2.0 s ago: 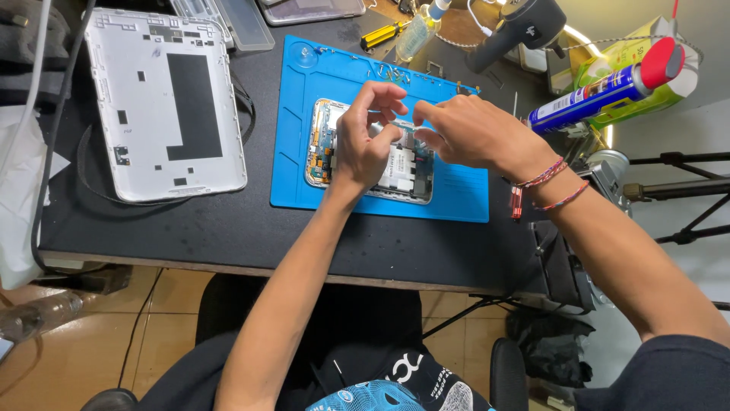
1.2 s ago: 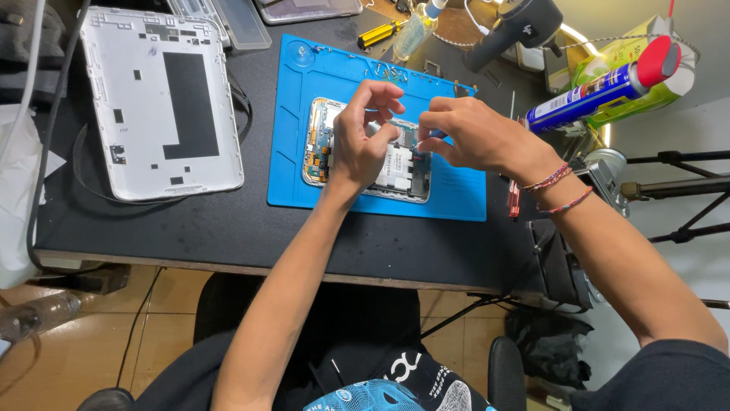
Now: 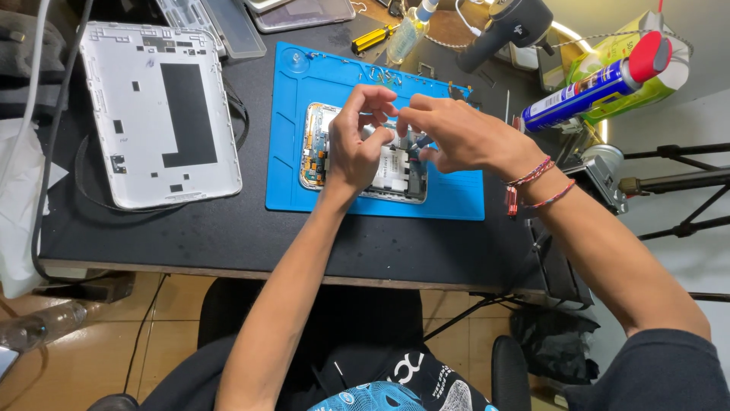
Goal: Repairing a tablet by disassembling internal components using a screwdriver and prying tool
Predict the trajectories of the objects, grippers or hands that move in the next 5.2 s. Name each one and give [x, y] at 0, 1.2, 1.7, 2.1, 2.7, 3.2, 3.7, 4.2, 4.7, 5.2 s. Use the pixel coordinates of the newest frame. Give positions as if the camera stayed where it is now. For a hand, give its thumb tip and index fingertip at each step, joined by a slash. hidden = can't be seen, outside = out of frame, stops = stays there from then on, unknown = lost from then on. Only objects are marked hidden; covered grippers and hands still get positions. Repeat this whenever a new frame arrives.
blue precision screwdriver: [422, 140] [434, 132] [432, 131] [432, 130] [450, 122] [444, 129] [439, 133] [432, 136] [430, 135] hidden
right hand: [422, 156]/[408, 129] [405, 137]/[412, 122] [415, 137]/[416, 122] [424, 137]/[415, 116] [436, 127]/[431, 107] [428, 136]/[431, 127] [430, 139]/[431, 129] [426, 143]/[424, 144] [427, 142]/[421, 140] [426, 136]/[417, 128]

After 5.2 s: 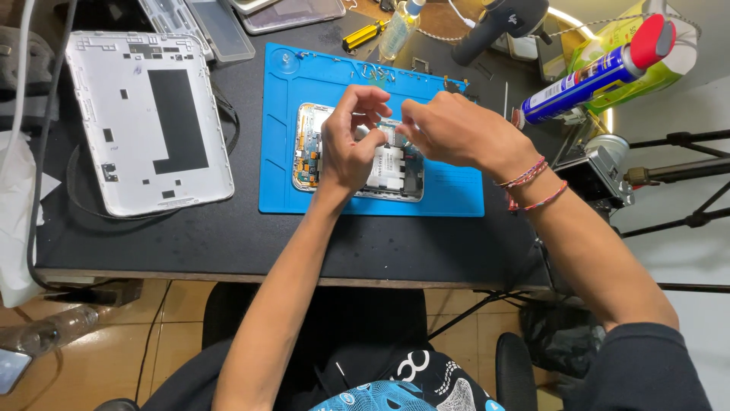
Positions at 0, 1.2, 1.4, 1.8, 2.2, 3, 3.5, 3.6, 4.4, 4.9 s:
blue precision screwdriver: hidden [420, 134] [417, 126] [418, 129] [420, 134] [416, 130] [447, 114] [452, 112] [480, 105] [492, 102]
left hand: [382, 136]/[388, 101] [381, 136]/[387, 99] [381, 136]/[386, 100] [381, 137]/[386, 101] [380, 136]/[386, 102] [381, 138]/[386, 101] [383, 140]/[397, 109] [383, 139]/[401, 113] [402, 142]/[407, 142] [401, 148]/[403, 142]
right hand: [419, 133]/[410, 125] [413, 136]/[399, 116] [408, 141]/[398, 115] [410, 132]/[411, 125] [421, 144]/[409, 129] [412, 136]/[398, 118] [428, 121]/[434, 106] [432, 115]/[441, 103] [473, 100]/[483, 92] [487, 96]/[497, 90]

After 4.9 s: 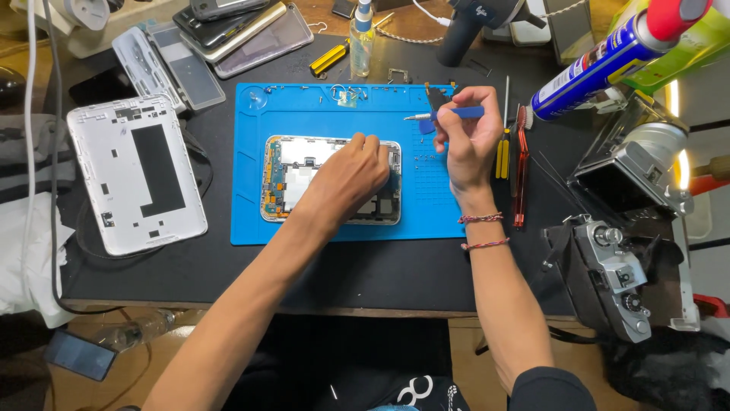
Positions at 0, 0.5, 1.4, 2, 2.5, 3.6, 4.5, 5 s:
blue precision screwdriver: [449, 114] [454, 113] [465, 106] [477, 102] [458, 110] hidden hidden hidden
left hand: [367, 170]/[368, 164] [370, 165]/[367, 163] [409, 156]/[400, 151] [430, 145]/[426, 147] [382, 134]/[394, 132] [234, 152]/[250, 143] [241, 154]/[257, 146] [271, 161]/[279, 158]
right hand: [441, 109]/[454, 100] [443, 107]/[456, 101] [457, 99]/[470, 94] [470, 98]/[485, 98] [447, 108]/[461, 107] [338, 220]/[349, 171] [344, 229]/[360, 170] [338, 227]/[361, 188]

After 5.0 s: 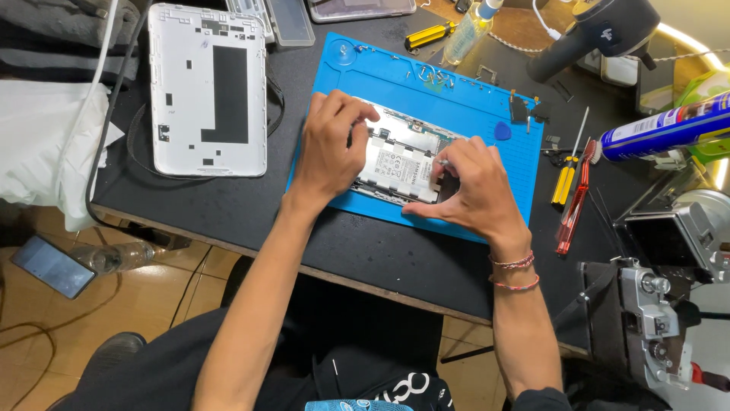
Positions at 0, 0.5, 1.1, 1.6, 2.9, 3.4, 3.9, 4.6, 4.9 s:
left hand: [362, 122]/[372, 121] [381, 131]/[374, 133] [382, 130]/[373, 134] [384, 130]/[372, 135] [426, 190]/[425, 155] [423, 190]/[429, 150] [415, 161]/[410, 144] [417, 153]/[408, 144] [415, 147]/[410, 138]
right hand: [404, 207]/[442, 175] [403, 209]/[441, 168] [403, 211]/[439, 169] [403, 210]/[439, 166] [420, 209]/[452, 157] [419, 211]/[454, 157] [415, 215]/[454, 159] [473, 171]/[476, 154] [473, 170]/[470, 158]

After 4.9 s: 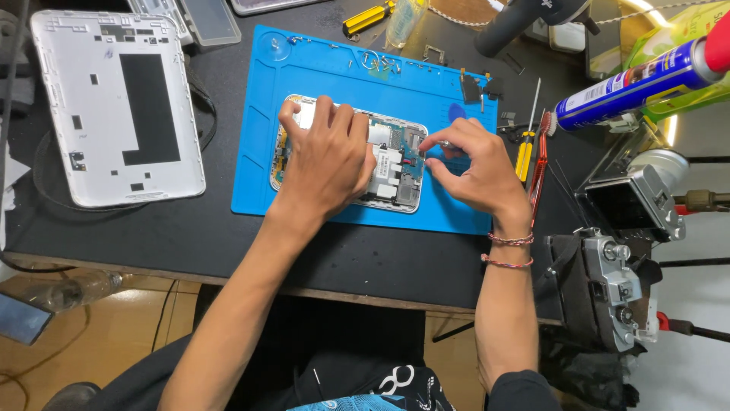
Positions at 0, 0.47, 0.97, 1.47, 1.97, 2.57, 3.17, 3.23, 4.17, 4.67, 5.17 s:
white tablet battery: [358, 168] [356, 166] [354, 162] [354, 159] [355, 159] [352, 154] stops
left hand: [363, 145]/[357, 135] [347, 142]/[346, 123] [341, 136]/[343, 104] [339, 128]/[337, 101] [337, 132]/[335, 112] [338, 123]/[329, 107] [347, 119]/[327, 111] [347, 118]/[328, 111] [345, 116]/[330, 112] [343, 119]/[328, 116] [341, 120]/[328, 122]
right hand: [427, 162]/[422, 150] [429, 159]/[421, 146] [412, 173]/[412, 152] [409, 174]/[413, 153] [410, 175]/[413, 153] [448, 153]/[431, 138] [416, 170]/[417, 149] [414, 170]/[415, 150] [414, 175]/[415, 156] stops

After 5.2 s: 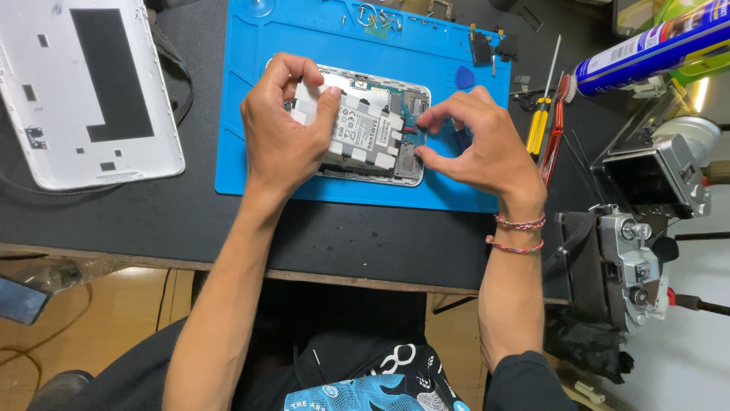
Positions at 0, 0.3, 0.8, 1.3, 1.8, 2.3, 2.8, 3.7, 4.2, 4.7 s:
white tablet battery: [348, 126] [349, 120] [335, 116] [343, 120] [354, 114] [359, 106] [383, 92] [357, 85] [364, 86] [343, 56]
left hand: [334, 87]/[318, 89] [339, 87]/[322, 66] [321, 77]/[310, 70] [327, 80]/[316, 72] [327, 80]/[314, 59] [335, 84]/[305, 50] [361, 95]/[330, 100] [314, 73]/[301, 68] [309, 76]/[271, 23] [305, 92]/[288, 24]
right hand: [418, 151]/[419, 130] [411, 148]/[422, 131] [408, 147]/[419, 128] [416, 127]/[418, 122] [436, 106]/[431, 101] [424, 103]/[427, 89] [462, 88]/[453, 88] [416, 114]/[427, 87] [427, 92]/[433, 75] [392, 86]/[410, 50]

